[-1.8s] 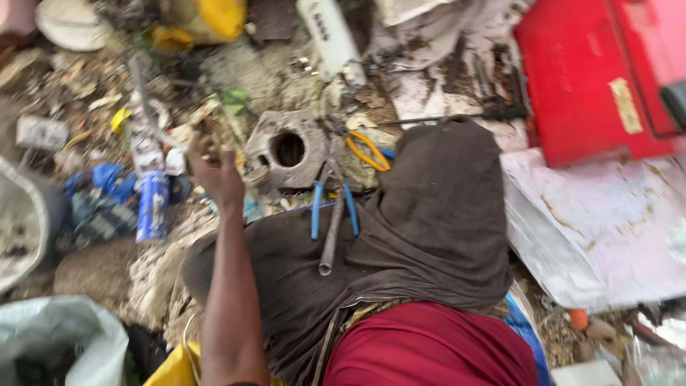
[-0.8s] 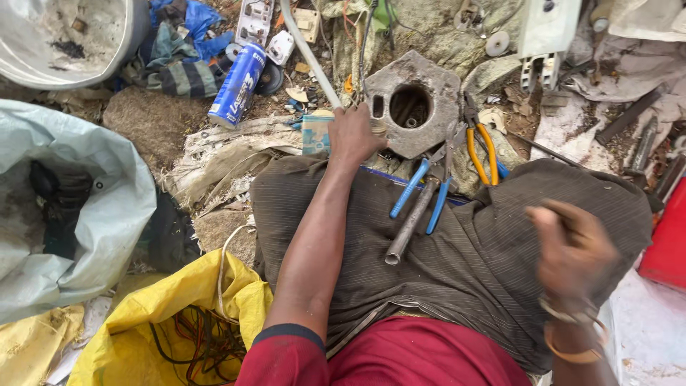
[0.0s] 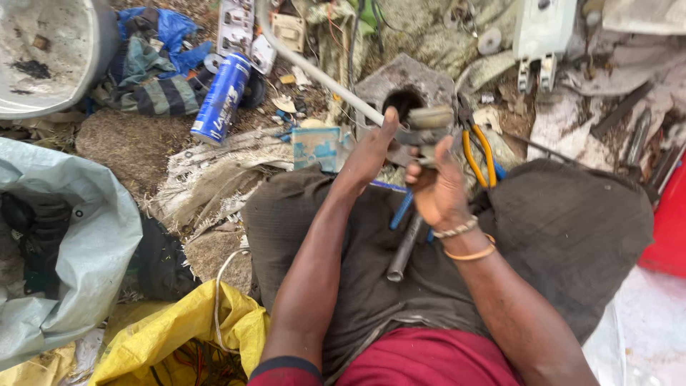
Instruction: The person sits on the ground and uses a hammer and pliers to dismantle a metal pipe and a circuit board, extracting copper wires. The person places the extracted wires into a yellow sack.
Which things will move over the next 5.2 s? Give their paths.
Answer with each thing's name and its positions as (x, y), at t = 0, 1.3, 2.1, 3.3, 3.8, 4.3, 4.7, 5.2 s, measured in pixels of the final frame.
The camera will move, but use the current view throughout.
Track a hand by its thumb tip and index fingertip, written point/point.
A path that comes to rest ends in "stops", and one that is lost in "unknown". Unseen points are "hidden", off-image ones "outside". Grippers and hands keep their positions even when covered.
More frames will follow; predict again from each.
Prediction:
bent grey metal pipe: (273, 41) (301, 28) (314, 56) (300, 2) (309, 6) (304, 13) (303, 28) (299, 15)
round metal valve fitting: (431, 129) (368, 132) (375, 136) (348, 144) (347, 147) (353, 144) (369, 135) (376, 124)
small blue-handled screwdriver: (496, 168) (545, 131) (421, 174) (518, 142) stops
long red-handled screwdriver: (665, 214) (665, 214) (665, 214) (665, 214) (661, 196) (660, 209) (594, 214) (468, 223)
left hand: (389, 114)/(387, 147) (355, 105)/(366, 112) (359, 107)/(364, 116) (342, 115)/(354, 124) (341, 122)/(349, 128) (352, 115)/(357, 121) (359, 105)/(362, 118) (360, 98)/(369, 110)
right hand: (447, 144)/(420, 141) (542, 148)/(547, 139) (425, 193)/(430, 174) (622, 164)/(639, 147) (619, 217)/(640, 219) (636, 225)/(640, 222) (630, 258)/(616, 236) (490, 243)/(498, 219)

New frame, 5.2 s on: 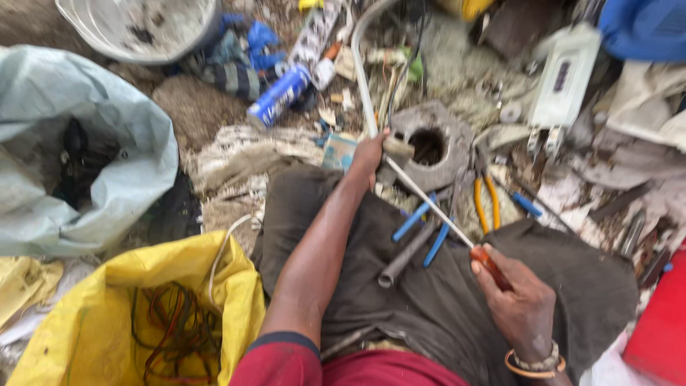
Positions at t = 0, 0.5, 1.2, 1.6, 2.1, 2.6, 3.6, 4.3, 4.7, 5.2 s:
bent grey metal pipe: (357, 48) (355, 36) (358, 51) (359, 61) (364, 83) (359, 82) (342, 87) (351, 97) (350, 95) (331, 77)
round metal valve fitting: (396, 153) (397, 152) (403, 151) (404, 153) (403, 159) (400, 150) (391, 157) (412, 154) (417, 155) (400, 136)
long red-handled screwdriver: (461, 236) (455, 228) (462, 231) (471, 228) (469, 219) (473, 215) (463, 213) (529, 199) (645, 251) hidden
left hand: (388, 127)/(392, 140) (390, 124)/(395, 137) (392, 128)/(396, 143) (393, 130)/(395, 145) (389, 138)/(389, 145) (386, 119)/(395, 140) (383, 138)/(385, 145) (388, 135)/(393, 146) (401, 138)/(395, 148) (375, 123)/(385, 123)
right hand: (478, 265)/(488, 245) (474, 263)/(482, 241) (484, 266)/(494, 243) (499, 265)/(502, 240) (504, 239)/(492, 233) (503, 249)/(502, 220) (498, 239)/(488, 218) (554, 240)/(549, 221) (621, 285)/(632, 275) (648, 326)/(662, 321)

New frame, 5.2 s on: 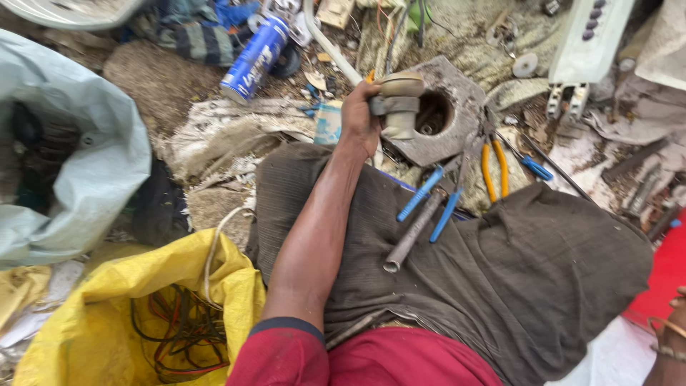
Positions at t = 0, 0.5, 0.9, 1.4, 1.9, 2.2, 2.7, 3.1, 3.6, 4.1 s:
bent grey metal pipe: (316, 32) (321, 26) (336, 26) outside (306, 30) (311, 27) (312, 29) (308, 24) (284, 54) (284, 57)
round metal valve fitting: (400, 100) (319, 129) (371, 115) (424, 139) (429, 115) (435, 93) (435, 96) (437, 91) (423, 97) (417, 106)
long red-handled screwdriver: hidden hidden hidden (506, 107) (493, 135) (463, 211) (466, 209) (468, 201) stops
blue spray can: (255, 58) (255, 58) (255, 58) (255, 58) (270, 68) (276, 64) stops
left hand: (371, 86)/(382, 85) (328, 79)/(348, 59) (365, 75)/(384, 53) (405, 98)/(416, 77) (435, 86)/(430, 96) (441, 71)/(434, 79) (438, 73)/(433, 79) (434, 69)/(432, 72) (420, 75)/(418, 89) (416, 88)/(412, 101)

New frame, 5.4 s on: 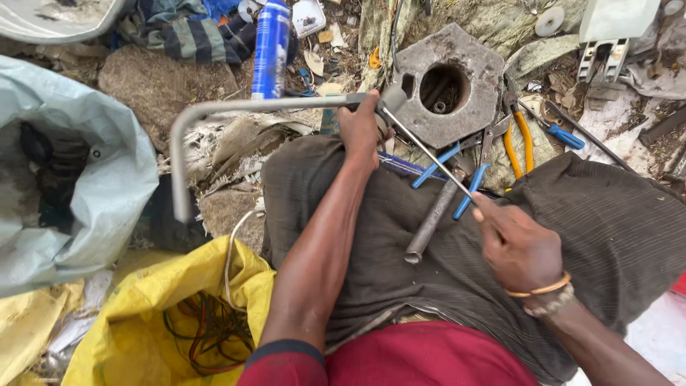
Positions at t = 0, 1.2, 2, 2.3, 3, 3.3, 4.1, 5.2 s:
bent grey metal pipe: (236, 105) (268, 97) (270, 83) (291, 75) (285, 81) stops
round metal valve fitting: (386, 107) (406, 106) (426, 86) (442, 72) (432, 55) (434, 57) stops
metal-handled hammer: (434, 214) (434, 214) (465, 210) (468, 209) (503, 232) (523, 212) outside outside
blue-handled pincers: (464, 164) (464, 164) (464, 164) (464, 164) (491, 141) (537, 118) (531, 148) (531, 148)
left hand: (375, 92)/(369, 102) (376, 78)/(357, 71) (368, 82)/(367, 72) (388, 68)/(379, 61) (349, 63)/(347, 68) (346, 62)/(349, 69) (350, 59)/(355, 68) (353, 63)/(357, 69)
right hand: (484, 214)/(483, 194) (416, 186)/(432, 166) (455, 197)/(471, 179) (464, 193)/(456, 188) (495, 214)/(477, 202) (532, 206)/(498, 191) (624, 102)/(671, 79) (635, 50)/(647, 60)

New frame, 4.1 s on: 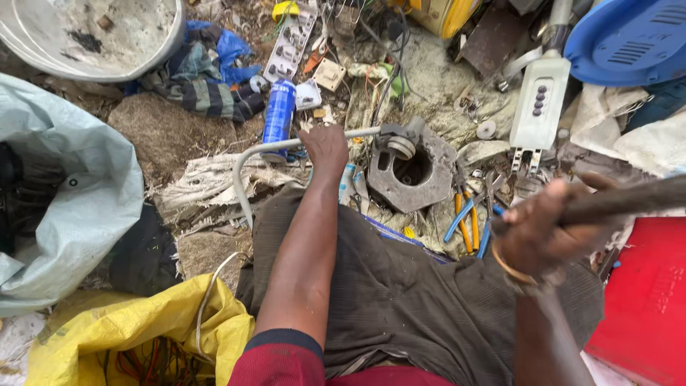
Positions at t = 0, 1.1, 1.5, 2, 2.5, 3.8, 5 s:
round metal valve fitting: (404, 142) (405, 144) (406, 143) (404, 152) (401, 140) (405, 146) (411, 167)
metal-handled hammer: (627, 200) (621, 157) (505, 157) (439, 173) (464, 162) (462, 179) (397, 266)
left hand: (335, 134)/(337, 141) (336, 137)/(339, 143) (336, 136)/(338, 142) (337, 138)/(338, 143) (334, 133)/(335, 139) (334, 135)/(336, 142) (377, 161)/(381, 142)
right hand: (539, 189)/(564, 177) (541, 156)/(549, 163) (471, 189)/(478, 191) (429, 191)/(436, 195) (452, 175)/(452, 200) (451, 196)/(453, 211) (409, 230)/(431, 207)

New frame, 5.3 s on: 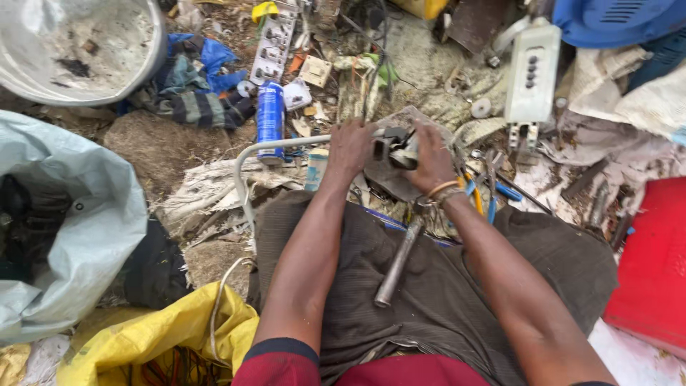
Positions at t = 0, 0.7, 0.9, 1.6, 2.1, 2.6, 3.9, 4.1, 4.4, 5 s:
bent grey metal pipe: (273, 144) (284, 139) (287, 138) (283, 116) (279, 115) (282, 110) (276, 113) (285, 112) (279, 109) (266, 95)
round metal valve fitting: (405, 152) (433, 146) (431, 147) (452, 163) (513, 178) (449, 228) hidden hidden hidden hidden
left hand: (369, 137)/(376, 127) (378, 135)/(385, 134) (385, 135)/(391, 130) (375, 133)/(384, 128) (381, 146)/(379, 132) (391, 168)/(396, 151) (355, 99)/(351, 92) (367, 104)/(363, 99) (371, 113)/(369, 117) (334, 109)/(361, 113)
right hand: (394, 169)/(418, 109) (432, 163)/(452, 124) (435, 165)/(436, 138) (465, 165)/(462, 149) (543, 187)/(518, 171) (447, 232)/(446, 209) (404, 152)/(409, 140) (412, 168)/(422, 160) (429, 161)/(433, 161) (397, 165)/(392, 151)

